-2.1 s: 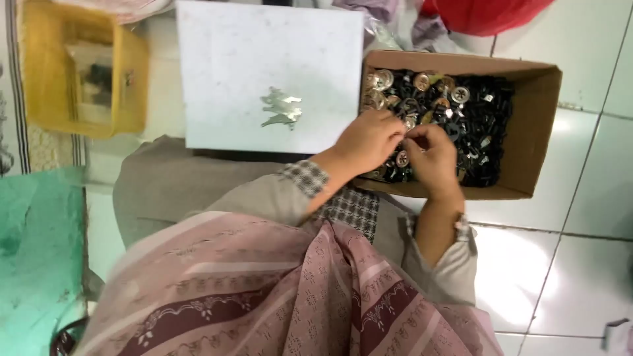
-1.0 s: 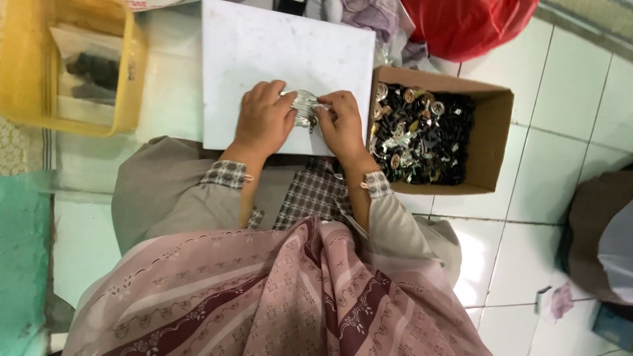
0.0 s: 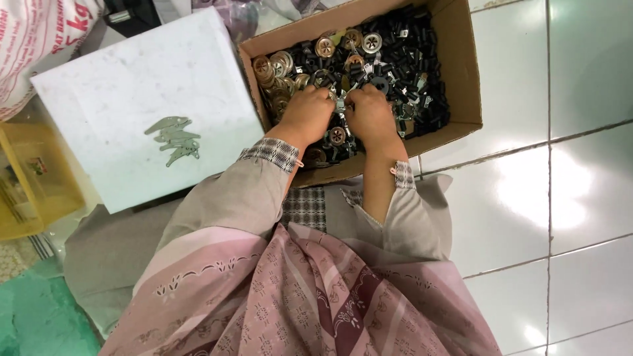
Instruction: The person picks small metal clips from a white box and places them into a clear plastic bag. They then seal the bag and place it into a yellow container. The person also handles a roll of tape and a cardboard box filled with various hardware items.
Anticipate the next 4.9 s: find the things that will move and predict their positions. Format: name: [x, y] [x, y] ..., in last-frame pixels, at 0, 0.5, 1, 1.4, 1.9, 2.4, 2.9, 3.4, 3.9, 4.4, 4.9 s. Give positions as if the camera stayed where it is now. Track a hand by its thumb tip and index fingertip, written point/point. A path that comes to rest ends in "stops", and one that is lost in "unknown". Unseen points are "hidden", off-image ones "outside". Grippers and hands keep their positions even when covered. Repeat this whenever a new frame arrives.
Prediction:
small silver metal clip: hidden hidden [335, 106] [191, 114] [174, 112] [168, 114] stops
left hand: [328, 113]/[326, 113] [328, 110]/[328, 111] [322, 111]/[324, 115] [169, 121]/[167, 120] [148, 120]/[155, 120] [207, 156]/[211, 154] [331, 105]/[333, 106] [325, 112]/[326, 106] [322, 112]/[324, 104] [298, 80]/[310, 66] [304, 109]/[319, 93]
right hand: [349, 110]/[350, 104] [351, 111]/[353, 111] [350, 107]/[348, 104] [206, 112]/[203, 109] [181, 111]/[178, 105] [236, 172]/[226, 162] [357, 106]/[355, 97] [357, 114]/[354, 99] [360, 114]/[368, 96] [348, 113]/[346, 98] [316, 133]/[314, 131]

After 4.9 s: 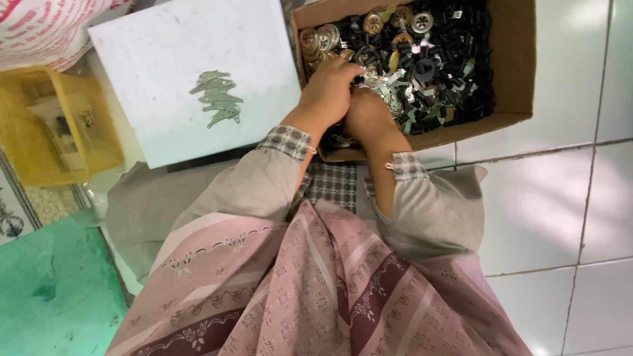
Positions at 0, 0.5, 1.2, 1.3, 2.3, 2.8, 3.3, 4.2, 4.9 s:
small silver metal clip: hidden [308, 84] [205, 72] [200, 72] [208, 74] stops
long curved silver metal clip: hidden hidden hidden hidden hidden hidden hidden [241, 149] [208, 139]
left hand: [346, 85]/[363, 70] [293, 95]/[298, 72] [190, 75]/[193, 72] [187, 74]/[189, 70] [340, 87]/[352, 84] [330, 99]/[334, 98] [355, 93]/[359, 90] [226, 126]/[230, 123] [198, 127]/[193, 128]
right hand: [352, 114]/[351, 111] [323, 87]/[320, 74] [215, 68]/[206, 64] [213, 69]/[205, 60] [431, 86]/[423, 77] [351, 107]/[347, 98] [358, 95]/[361, 93] [296, 134]/[291, 122] [260, 123]/[259, 114]

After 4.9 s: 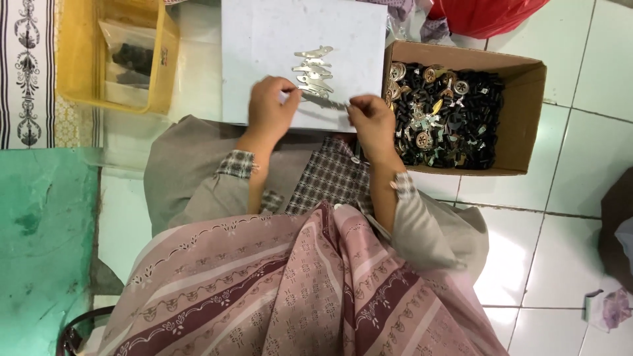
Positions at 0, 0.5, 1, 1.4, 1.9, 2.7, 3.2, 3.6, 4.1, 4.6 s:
long curved silver metal clip: [323, 101] [312, 86] stops
left hand: [300, 90]/[296, 90] [280, 76]/[278, 75] [315, 137]/[301, 143] [337, 234]/[350, 230] [384, 351]/[386, 333] [207, 215]/[211, 208] [210, 201]/[220, 201] [217, 207]/[224, 203] [198, 100]/[196, 90] [204, 81]/[206, 87]
right hand: [351, 107]/[354, 100] [346, 87]/[346, 79] [345, 102]/[347, 94] [345, 106]/[346, 105] unknown

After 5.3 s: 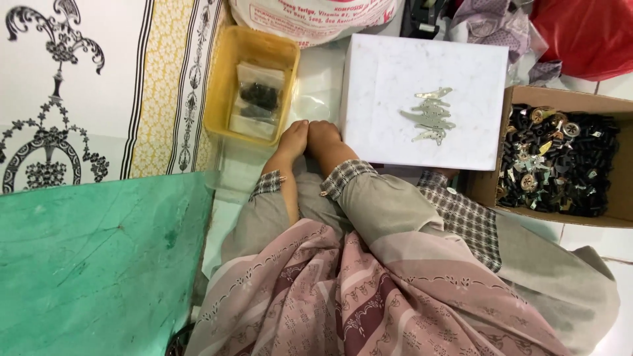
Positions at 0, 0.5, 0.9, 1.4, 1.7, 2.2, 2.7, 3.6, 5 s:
white box: [425, 102] [425, 102] [425, 102] [425, 102] [425, 102] [425, 102] [423, 107] [421, 109] [433, 126]
left hand: [306, 120]/[305, 121] [327, 135]/[325, 137] [354, 154]/[334, 139] [356, 168]/[337, 153] [354, 169]/[335, 154] [350, 153]/[332, 139] [361, 154]/[346, 132] [347, 157]/[338, 136] [420, 262]/[430, 233]
right hand: [310, 137]/[313, 133] [337, 163]/[335, 155] [468, 186]/[472, 181] [434, 211]/[439, 210] [439, 223]/[443, 218] [475, 193]/[485, 177] [458, 190]/[494, 167] [461, 189]/[472, 183] [439, 264]/[444, 258]

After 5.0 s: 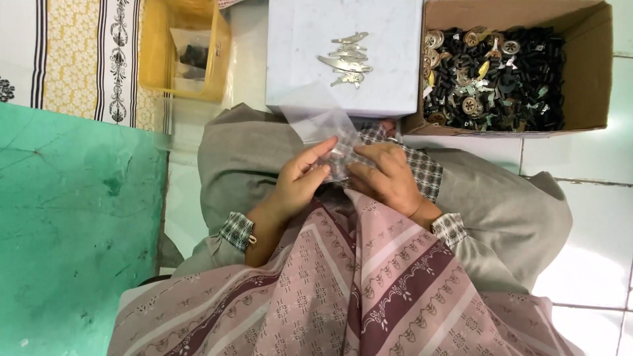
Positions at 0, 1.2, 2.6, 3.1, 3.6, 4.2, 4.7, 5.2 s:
clear plastic bag: [320, 129] [356, 141] [340, 155] [336, 165] [343, 160] [354, 169] [342, 168] [324, 144]
left hand: [326, 169]/[332, 140] [340, 179]/[339, 171] [331, 168]/[337, 175] [329, 182]/[324, 180] [322, 174]/[321, 172] [344, 191]/[341, 180] [293, 138]/[290, 137] [359, 168]/[354, 146]
right hand: [351, 174]/[349, 163] [344, 183]/[353, 183] [356, 172]/[366, 166] [343, 192]/[349, 171] [355, 179]/[357, 166] [359, 188]/[370, 189] [375, 198]/[384, 149] [353, 172]/[362, 164]

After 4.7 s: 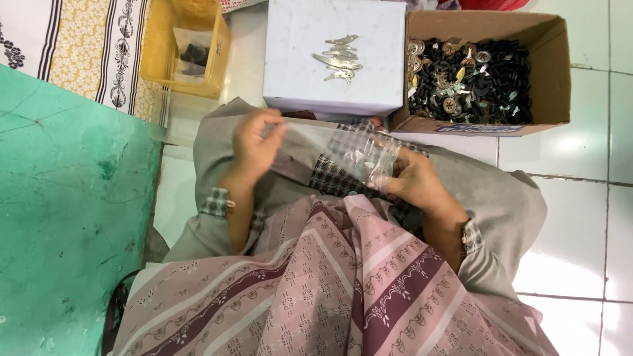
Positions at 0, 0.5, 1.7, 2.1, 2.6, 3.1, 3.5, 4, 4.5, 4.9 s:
clear plastic bag: [336, 153] [319, 131] [339, 114] [339, 114] [340, 109] [336, 107] [340, 111] stops
left hand: [290, 126]/[287, 124] [352, 151]/[348, 128] [325, 107]/[336, 107] [327, 110]/[337, 110] [329, 102]/[337, 96] [329, 101]/[338, 94] [328, 105]/[340, 100] stops
right hand: [368, 180]/[374, 135] [346, 161]/[354, 153] [357, 79]/[352, 74] [347, 86]/[347, 78] [345, 78]/[344, 83] [336, 114]/[340, 96] [348, 87]/[348, 79] stops

